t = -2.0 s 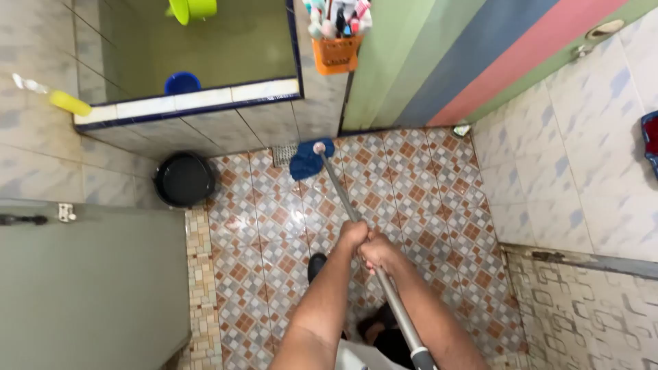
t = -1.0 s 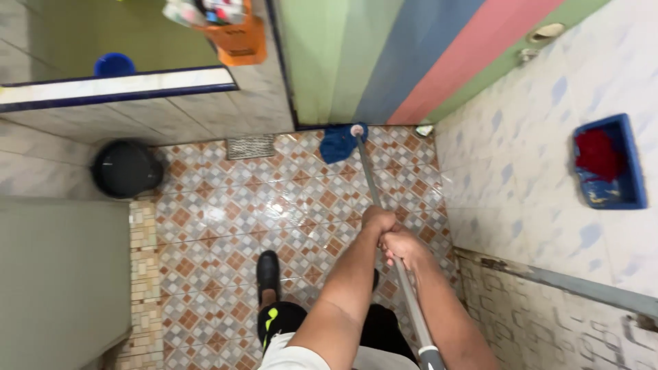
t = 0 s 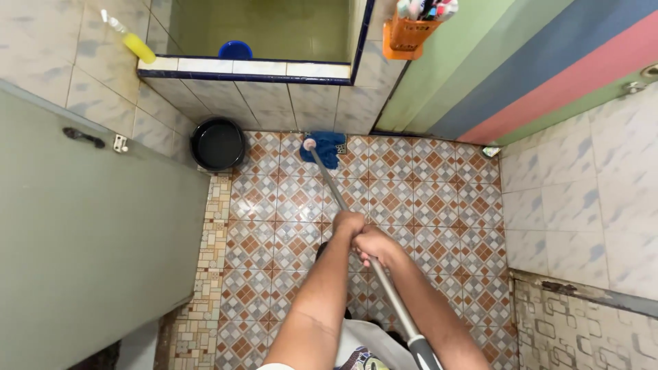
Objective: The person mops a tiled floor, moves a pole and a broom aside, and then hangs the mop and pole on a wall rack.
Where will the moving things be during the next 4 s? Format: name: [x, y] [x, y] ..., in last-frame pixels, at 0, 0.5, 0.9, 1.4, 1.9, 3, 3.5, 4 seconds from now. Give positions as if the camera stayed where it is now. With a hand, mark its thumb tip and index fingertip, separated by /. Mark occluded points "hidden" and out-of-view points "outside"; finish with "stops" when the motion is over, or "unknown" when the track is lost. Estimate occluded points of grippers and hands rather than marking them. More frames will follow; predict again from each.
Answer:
blue-headed mop with metal handle: [341, 202] [388, 283] [395, 293] [372, 215] [366, 205] [394, 266] [395, 175] [406, 220]
left hand: [358, 217]/[355, 222] [404, 298]/[406, 301] [414, 311]/[412, 313] [386, 235]/[382, 237] [383, 229]/[367, 228] [410, 285]/[401, 284] [413, 196]/[405, 200] [430, 247]/[414, 243]
right hand: [352, 243]/[351, 243] [401, 342]/[399, 342] [404, 347]/[404, 351] [383, 259]/[381, 262] [376, 250]/[374, 254] [403, 321]/[404, 321] [405, 221]/[406, 222] [416, 271]/[417, 273]

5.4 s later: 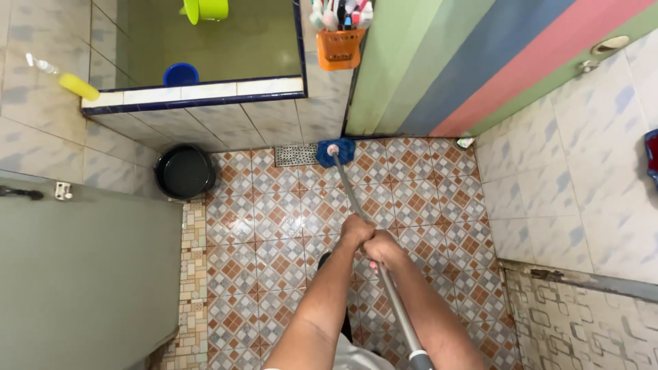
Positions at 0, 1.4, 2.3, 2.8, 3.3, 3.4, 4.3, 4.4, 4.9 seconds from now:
blue-headed mop with metal handle: [356, 205] [396, 284] [395, 244] [408, 245] [397, 245] [399, 254] [441, 356] [434, 346] [423, 254]
left hand: [373, 225]/[363, 224] [418, 304]/[405, 295] [421, 261]/[426, 270] [431, 261]/[425, 265] [417, 268]/[404, 258] [420, 280]/[406, 268] outside/[451, 366] [450, 368]/[447, 367] [431, 273]/[433, 271]
right hand: [367, 249]/[364, 250] [416, 337]/[409, 328] [418, 264]/[419, 272] [423, 266]/[418, 270] [411, 283]/[405, 284] [411, 297]/[408, 297] outside outside [436, 299]/[431, 293]

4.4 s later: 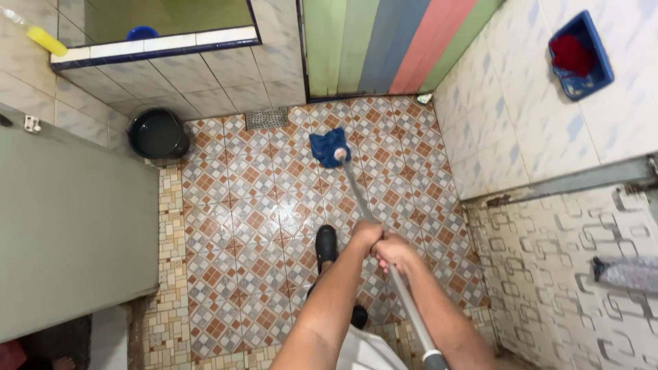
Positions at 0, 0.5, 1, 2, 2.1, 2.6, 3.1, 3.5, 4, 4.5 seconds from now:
blue-headed mop with metal handle: [364, 209] [357, 145] [367, 126] [291, 129] [283, 130] [322, 131] [402, 123] [381, 126] [292, 167] [330, 171]
left hand: [379, 228]/[379, 232] [366, 162]/[369, 164] [379, 138]/[382, 144] [305, 145]/[310, 149] [299, 147]/[304, 150] [337, 148]/[342, 152] [416, 139]/[417, 145] [393, 144]/[392, 149] [311, 181]/[312, 186] [352, 185]/[350, 192]
right hand: [373, 252]/[371, 248] [365, 173]/[362, 171] [375, 154]/[372, 150] [295, 152]/[294, 154] [288, 156]/[288, 156] [332, 154]/[332, 156] [412, 152]/[411, 149] [391, 153]/[388, 153] [305, 193]/[302, 194] [348, 200]/[346, 200]

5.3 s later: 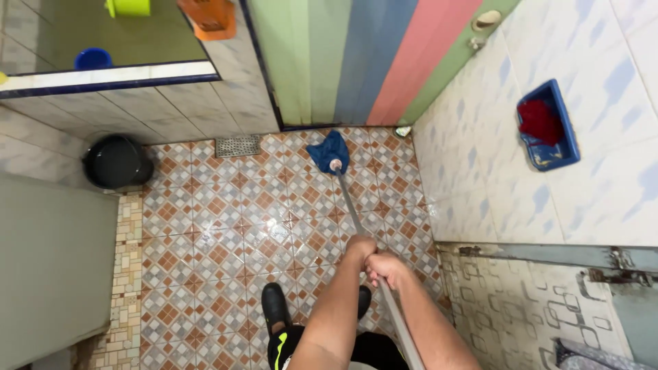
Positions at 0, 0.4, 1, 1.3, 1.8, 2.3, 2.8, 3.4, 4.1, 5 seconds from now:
blue-headed mop with metal handle: [358, 224] [285, 239] [301, 288] [306, 300] [292, 272] [271, 181] [276, 193] [333, 292] [321, 225] [320, 184]
left hand: [372, 239]/[369, 244] [301, 255]/[303, 259] [319, 307]/[326, 313] [328, 313]/[335, 316] [305, 292]/[309, 293] [284, 196]/[281, 203] [289, 210]/[287, 216] [345, 315]/[340, 317] [335, 245]/[332, 248] [332, 201]/[325, 204]
right hand: [365, 263]/[364, 263] [293, 280]/[290, 277] [303, 340]/[303, 337] [310, 362]/[309, 364] [298, 318]/[297, 317] [273, 212]/[271, 211] [284, 231]/[281, 228] [338, 337]/[337, 339] [328, 264]/[326, 267] [326, 223]/[325, 220]

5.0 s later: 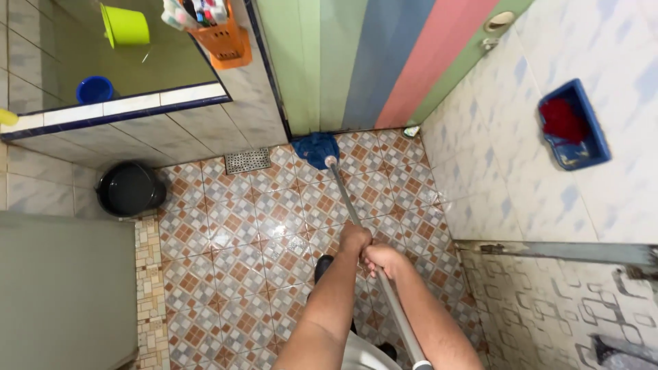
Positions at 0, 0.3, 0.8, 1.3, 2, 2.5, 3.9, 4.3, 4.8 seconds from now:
blue-headed mop with metal handle: [354, 215] [374, 282] [395, 308] [382, 235] [380, 204] [417, 283] [384, 193] [411, 222] [463, 283]
left hand: [366, 230]/[358, 234] [395, 296]/[383, 303] [408, 326]/[399, 327] [395, 255]/[392, 254] [390, 215]/[384, 227] [439, 297]/[424, 307] [405, 206]/[386, 204] [424, 236]/[411, 244] [481, 304]/[468, 309]
right hand: [363, 256]/[362, 253] [389, 334]/[386, 334] [408, 361]/[404, 357] [393, 274]/[392, 273] [391, 241]/[389, 236] [431, 331]/[428, 328] [396, 229]/[395, 231] [425, 261]/[421, 255] [482, 334]/[482, 334]

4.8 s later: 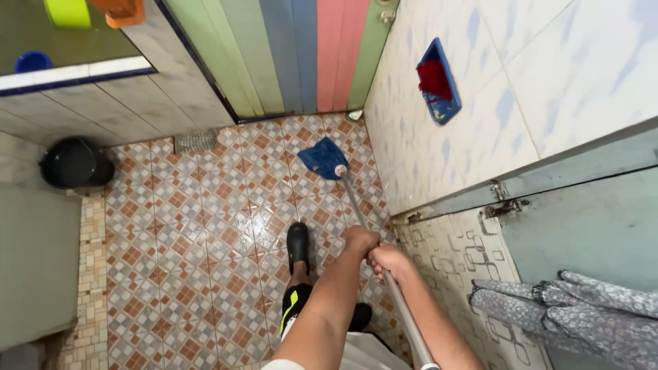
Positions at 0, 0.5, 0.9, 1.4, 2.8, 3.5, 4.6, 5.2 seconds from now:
blue-headed mop with metal handle: [360, 217] [345, 186] [335, 130] [346, 144] [356, 147] [361, 149] [384, 146] [383, 161]
left hand: [377, 237]/[368, 243] [360, 200]/[351, 207] [355, 143]/[348, 154] [358, 156]/[348, 161] [369, 161]/[362, 170] [374, 161]/[367, 167] [394, 162]/[388, 168] [393, 175]/[386, 181]
right hand: [370, 257]/[370, 257] [356, 222]/[357, 218] [344, 166]/[346, 167] [355, 175]/[353, 173] [364, 180]/[364, 176] [370, 184]/[368, 180] [386, 176]/[384, 174] [385, 197]/[384, 196]

